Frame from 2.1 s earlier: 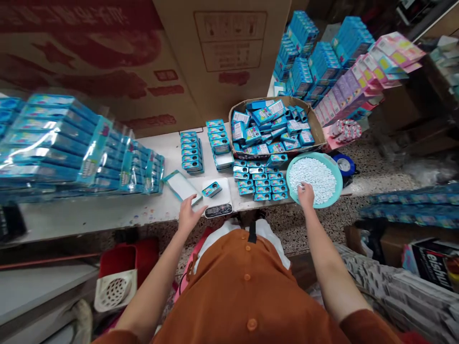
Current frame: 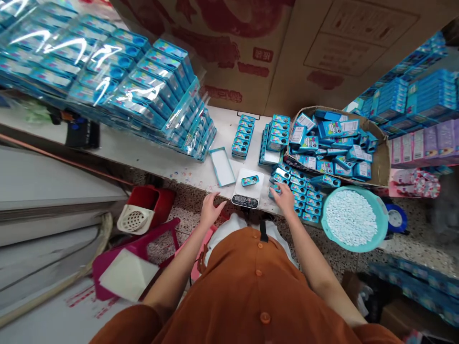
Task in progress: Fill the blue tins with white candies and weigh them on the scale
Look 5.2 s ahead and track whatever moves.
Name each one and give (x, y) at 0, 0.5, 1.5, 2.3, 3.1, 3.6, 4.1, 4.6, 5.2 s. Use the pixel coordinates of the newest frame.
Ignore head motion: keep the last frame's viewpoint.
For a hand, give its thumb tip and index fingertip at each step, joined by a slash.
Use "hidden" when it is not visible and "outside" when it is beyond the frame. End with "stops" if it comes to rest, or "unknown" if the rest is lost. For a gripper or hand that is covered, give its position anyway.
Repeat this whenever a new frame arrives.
left hand: (225, 201)/(221, 194) (232, 190)/(232, 183) (244, 202)/(241, 196) (231, 199)/(230, 193) (224, 198)/(223, 192) (230, 196)/(229, 191) (236, 198)/(234, 193) (221, 209)/(219, 204) (236, 196)/(230, 185)
right hand: (271, 189)/(274, 184) (315, 214)/(314, 212) (337, 214)/(335, 214) (288, 186)/(285, 185) (308, 194)/(308, 192) (335, 217)/(336, 217) (334, 205)/(330, 204) (264, 176)/(261, 176) (277, 179)/(274, 179)

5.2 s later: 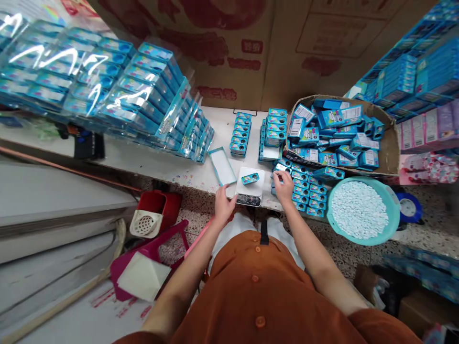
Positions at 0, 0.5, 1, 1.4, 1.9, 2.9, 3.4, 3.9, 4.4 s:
small blue candy tin: (250, 178) (256, 166) (276, 145) (272, 143) (271, 154) stops
small blue candy tin: (281, 192) (281, 192) (281, 192) (281, 192) (281, 192) (252, 190) (251, 183) stops
left hand: (237, 194)/(230, 184) (258, 170)/(259, 161) (279, 147)/(282, 139) (276, 148)/(280, 135) (282, 198)/(283, 188) (249, 197)/(252, 188) (249, 191)/(249, 177) (233, 211)/(228, 196) (233, 207)/(227, 194)
right hand: (276, 174)/(273, 174) (331, 212)/(328, 211) (328, 207)/(324, 205) (339, 209)/(335, 207) (351, 219)/(348, 218) (338, 230)/(338, 227) (339, 235)/(340, 232) (332, 229)/(332, 225) (330, 227)/(331, 224)

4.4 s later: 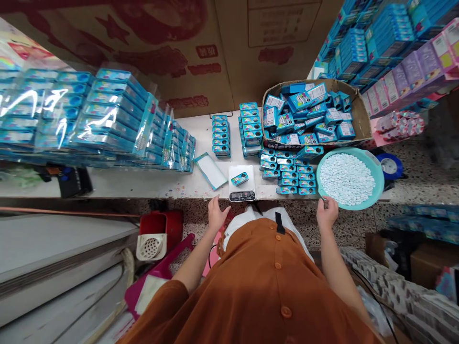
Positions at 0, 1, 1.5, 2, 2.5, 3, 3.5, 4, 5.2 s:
small blue candy tin: (240, 179) (338, 176) (339, 178) (344, 179) (342, 185) (339, 184) (280, 189) (236, 182) (240, 177)
left hand: (228, 206)/(220, 195) (341, 181)/(343, 172) (344, 181)/(345, 172) (347, 184)/(348, 175) (346, 188)/(348, 180) (344, 191)/(338, 183) (288, 198)/(277, 188) (237, 188)/(233, 181) (225, 207)/(220, 197)
right hand: (322, 201)/(322, 198) (359, 200)/(356, 196) (370, 201)/(365, 197) (370, 201)/(366, 197) (373, 202)/(368, 198) (371, 202)/(366, 199) (357, 197)/(355, 193) (329, 202)/(329, 198) (318, 204)/(318, 200)

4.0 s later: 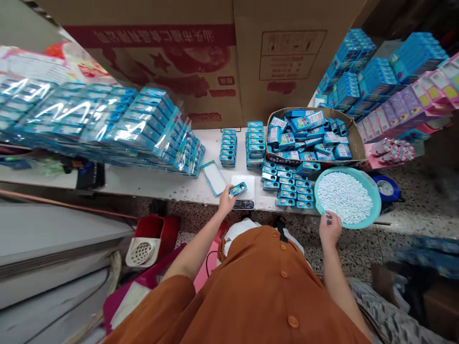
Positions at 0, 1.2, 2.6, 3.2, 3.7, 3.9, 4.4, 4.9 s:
small blue candy tin: (237, 189) (242, 185) (257, 160) (259, 152) (260, 151) (257, 153) stops
left hand: (238, 194)/(235, 187) (225, 212)/(220, 202) (251, 162)/(259, 153) (263, 160)/(264, 144) (268, 153)/(263, 138) (265, 171)/(263, 161) (267, 188)/(270, 182) (267, 189)/(269, 183)
right hand: (325, 215)/(325, 212) (314, 216)/(315, 213) (315, 217)/(317, 215) (319, 210)/(319, 209) (321, 216)/(321, 214) (321, 218)/(321, 216) (321, 226)/(321, 224) (317, 223)/(318, 221)

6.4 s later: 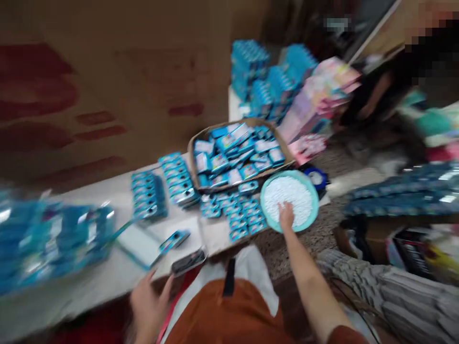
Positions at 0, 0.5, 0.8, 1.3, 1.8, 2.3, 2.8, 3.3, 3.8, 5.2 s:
handful of white candies: hidden hidden (268, 215) (235, 228) (192, 225) (179, 222) (175, 226) (175, 228) (178, 225) (182, 223)

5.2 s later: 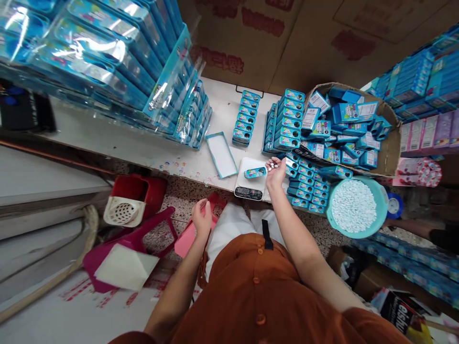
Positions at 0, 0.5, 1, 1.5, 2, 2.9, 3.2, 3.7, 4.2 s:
left hand: (208, 203)/(207, 200) (207, 202)/(206, 200) (207, 201)/(206, 198) (222, 190)/(221, 187) (232, 189)/(230, 185) (253, 188)/(249, 181) (254, 184)/(251, 175) (258, 181)/(258, 166) (254, 177)/(259, 169)
right hand: (286, 158)/(275, 160) (284, 159)/(268, 161) (291, 166)/(277, 168) (326, 207)/(311, 204) (347, 209)/(346, 207) (316, 189)/(312, 188) (269, 174)/(266, 171) (286, 191)/(285, 187) (283, 200)/(281, 196)

